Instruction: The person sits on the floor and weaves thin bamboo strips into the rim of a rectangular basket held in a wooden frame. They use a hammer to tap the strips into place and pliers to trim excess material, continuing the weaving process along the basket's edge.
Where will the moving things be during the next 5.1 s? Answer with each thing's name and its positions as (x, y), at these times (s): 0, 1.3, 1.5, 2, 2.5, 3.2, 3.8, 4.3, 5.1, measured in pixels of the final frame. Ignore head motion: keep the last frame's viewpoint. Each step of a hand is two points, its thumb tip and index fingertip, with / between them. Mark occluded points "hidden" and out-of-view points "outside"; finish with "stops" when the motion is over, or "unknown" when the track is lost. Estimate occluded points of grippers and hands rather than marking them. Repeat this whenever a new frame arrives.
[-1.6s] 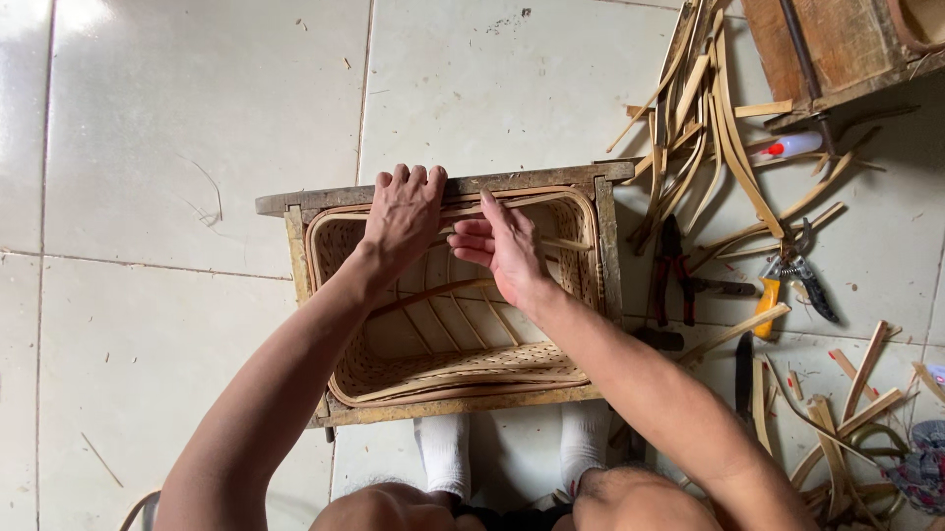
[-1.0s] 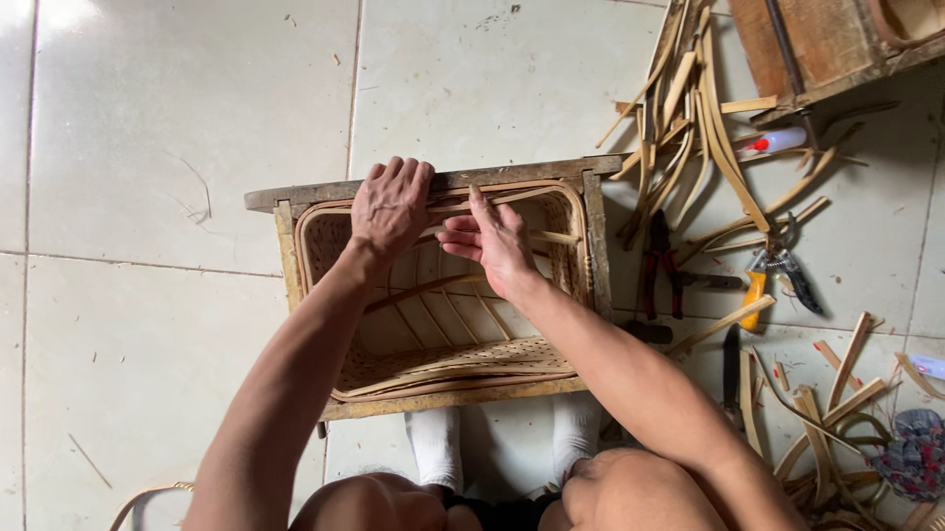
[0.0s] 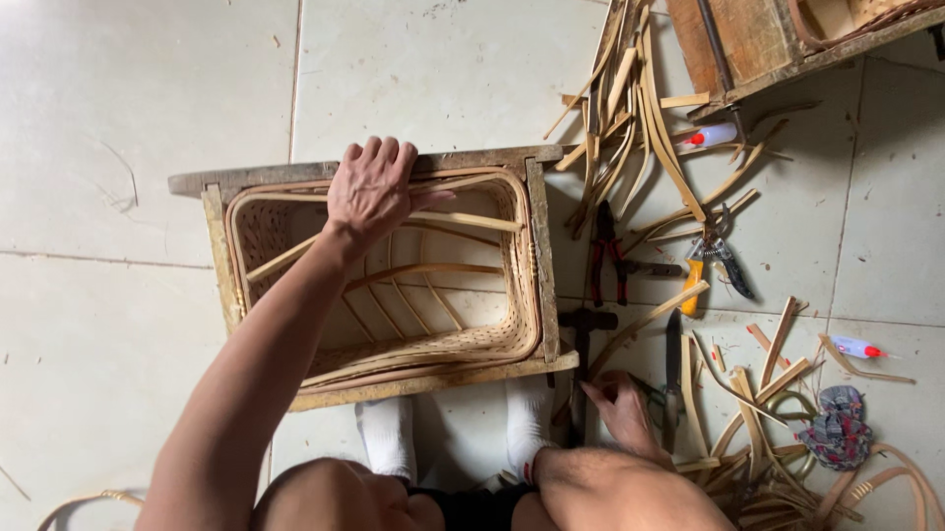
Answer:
dark-headed hammer: (582, 363) (538, 210) (533, 209) (665, 364) (642, 409) stops
red and black pliers: (607, 252) (607, 252) (607, 252) (607, 252) (607, 252) (607, 252) (555, 279) (511, 255) (586, 303)
left hand: (452, 203)/(400, 162) (451, 182)/(423, 151) (467, 204)/(418, 160) (476, 200)/(427, 159) (494, 194)/(447, 160) (505, 185)/(457, 151) (512, 174)/(471, 152) (477, 162)/(469, 157) (509, 188)/(500, 136)
right hand: (585, 387)/(602, 378) (560, 242)/(569, 212) (560, 248)/(564, 216) (656, 395)/(669, 374) (637, 427)/(653, 414) (622, 287)/(634, 246) (559, 317)/(532, 278) (510, 264)/(493, 247) (586, 338)/(562, 313)

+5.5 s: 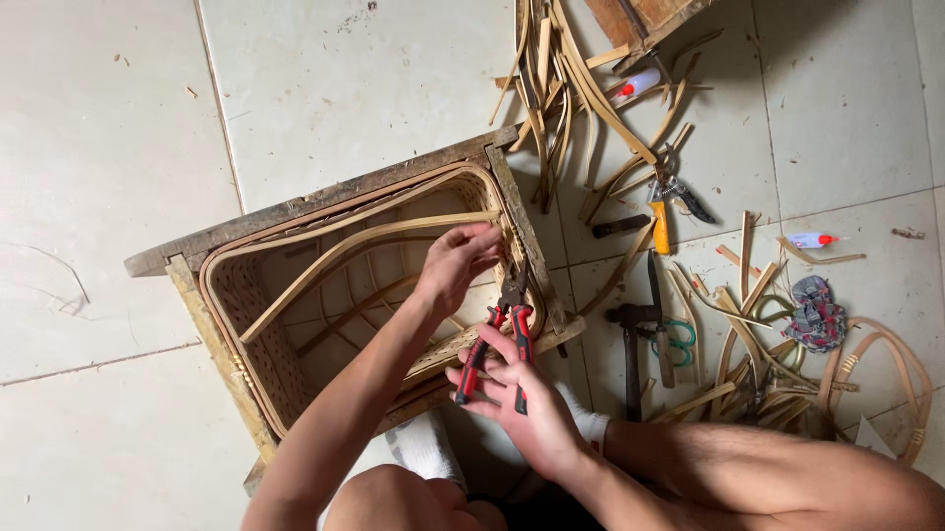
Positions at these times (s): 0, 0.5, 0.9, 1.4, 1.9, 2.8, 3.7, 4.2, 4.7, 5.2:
red and black pliers: (502, 327) (488, 334) (493, 384) (558, 394) (674, 218) (529, 273) stops
thin pale bamboo strip: hidden hidden hidden hidden hidden hidden hidden (258, 280) (261, 305) (264, 311)
left hand: (490, 233)/(488, 231) (499, 233)/(491, 234) (509, 247)/(496, 249) (473, 242)/(461, 239) (406, 202)/(341, 176) (392, 217)/(330, 201) (223, 409)/(141, 422) (186, 409)/(118, 418) (182, 424)/(117, 423) (176, 429)/(104, 433)
right hand: (506, 365)/(482, 330) (490, 360)/(465, 336) (495, 425)/(475, 381) (557, 428)/(553, 386) (670, 257)/(657, 265) (557, 138)/(555, 136) unknown

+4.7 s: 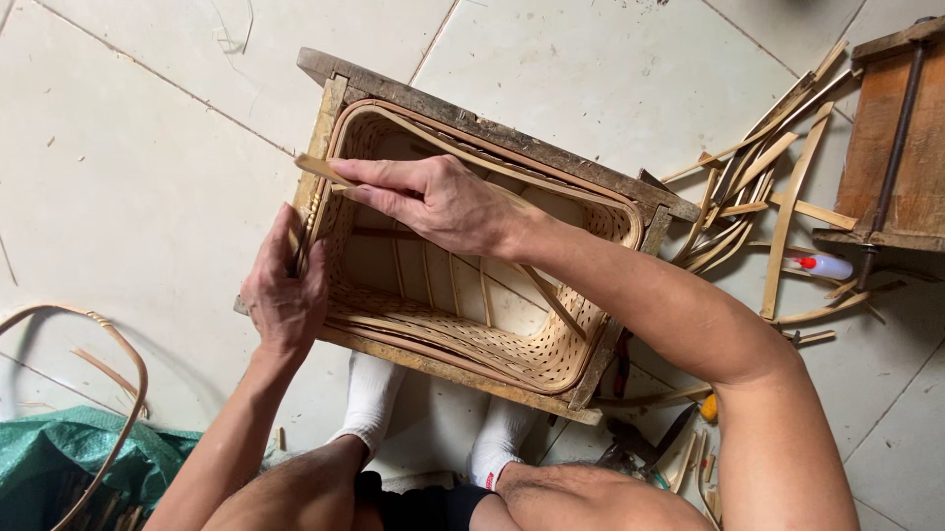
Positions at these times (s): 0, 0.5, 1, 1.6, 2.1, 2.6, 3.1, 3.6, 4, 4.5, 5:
thin tan bamboo strip: hidden hidden hidden hidden (824, 157) (679, 272) (478, 264) (471, 279) (467, 272) (465, 273) (496, 264)
left hand: (317, 245)/(284, 204) (311, 244)/(271, 203) (307, 253)/(309, 213) (323, 255)/(255, 208) (324, 267)/(291, 222) (321, 269)/(286, 228) (319, 268)/(281, 228) (312, 265)/(280, 224) (309, 266)/(314, 240) (347, 268)/(294, 212) (592, 229)/(562, 152)
right hand: (364, 206)/(333, 173) (355, 218)/(326, 190) (354, 244)/(338, 227) (503, 200)/(501, 183) (807, 186)/(821, 174) (638, 132)/(626, 99) (353, 239)/(330, 204) (337, 265)/(321, 244) (342, 272)/(332, 254) (399, 279)/(391, 240) (695, 340)/(711, 314)

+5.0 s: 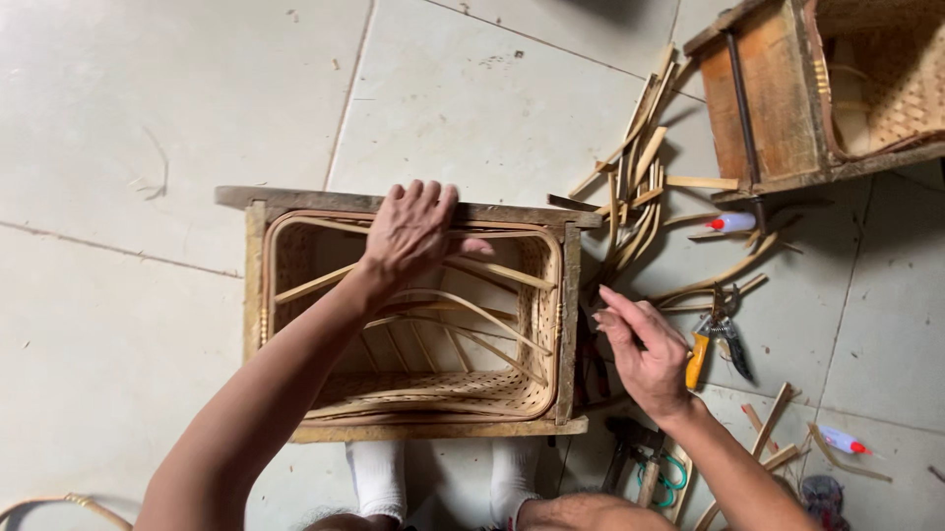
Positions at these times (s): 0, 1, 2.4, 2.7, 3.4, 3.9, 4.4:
bent bamboo strip: hidden (616, 207) (587, 301) (549, 302) (546, 296) (542, 300) (527, 302)
left hand: (490, 247)/(445, 189) (470, 234)/(412, 201) (481, 280)/(461, 216) (447, 406)/(463, 357) (451, 413)/(464, 377) (451, 414)/(465, 376) (456, 400)/(471, 362)
right hand: (603, 315)/(605, 288) (606, 213)/(625, 199) (598, 205)/(598, 169) (532, 218)/(537, 191) (533, 227)/(533, 200) (526, 232)/(521, 207) (505, 232)/(506, 210)

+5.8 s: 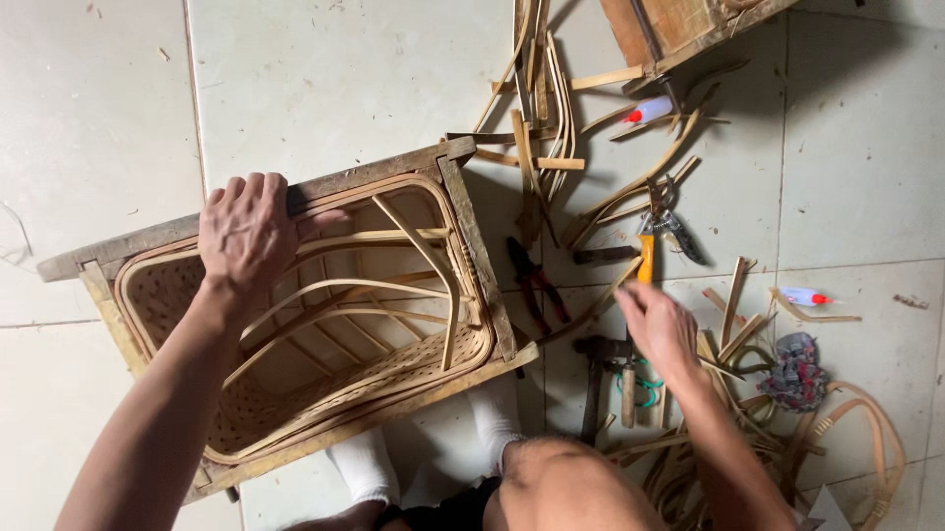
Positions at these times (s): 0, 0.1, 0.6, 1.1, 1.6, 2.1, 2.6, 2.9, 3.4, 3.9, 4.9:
dark-headed hammer: (595, 386) (595, 386) (612, 360) (558, 238) (555, 258) stops
bent bamboo strip: (437, 267) (437, 267) (437, 267) (437, 267) (437, 267) (436, 274) (397, 226) hidden hidden hidden hidden
left hand: (347, 214)/(277, 191) (344, 212)/(279, 195) (323, 184)/(307, 124) (343, 191)/(306, 131) (344, 190)/(316, 134) (332, 187)/(315, 126) (265, 211)/(249, 144) (269, 208)/(264, 180) (329, 229)/(260, 192) (333, 229)/(263, 198) (362, 199)/(324, 135)
right hand: (618, 292)/(628, 285) (609, 334)/(627, 328) (606, 365)/(609, 369) (551, 228)/(563, 214) (540, 195)/(549, 174) (381, 237)/(379, 199) (373, 194)/(367, 221) (358, 184)/(358, 205) (355, 184)/(361, 210) (351, 187)/(361, 214) (545, 301)/(544, 266)

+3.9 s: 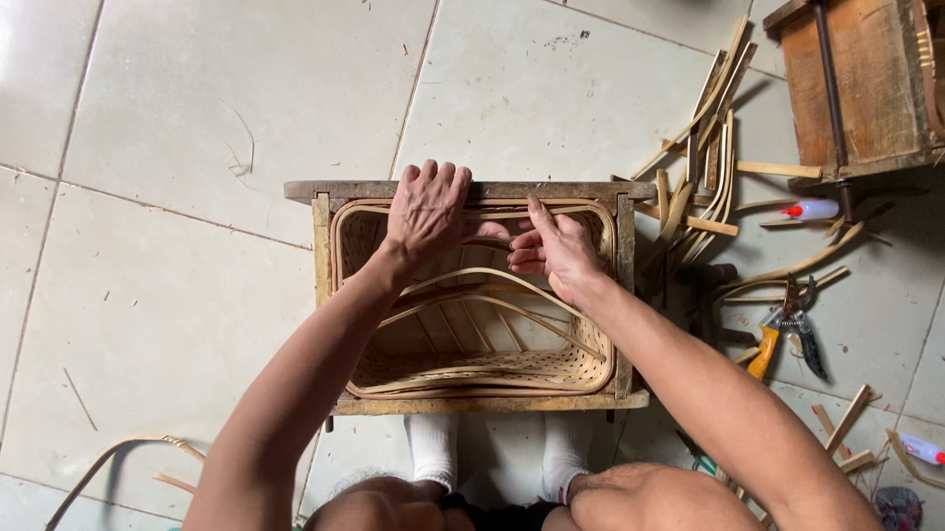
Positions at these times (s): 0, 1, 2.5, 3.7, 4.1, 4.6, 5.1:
dark-headed hammer: (706, 317) (706, 317) (625, 247) (740, 340) (720, 388) (719, 376) (719, 376)
left hand: (503, 231)/(451, 186) (532, 212)/(522, 148) (537, 214)/(515, 176) (518, 222)/(466, 180) (515, 222)/(458, 186) (504, 224)/(456, 192) (511, 224)/(460, 197)
right hand: (533, 199)/(523, 224) (649, 359)/(658, 326) (623, 274)/(624, 257) (724, 357)/(723, 346) (703, 391)/(721, 383) (731, 233)/(732, 224) (714, 201)/(709, 200)

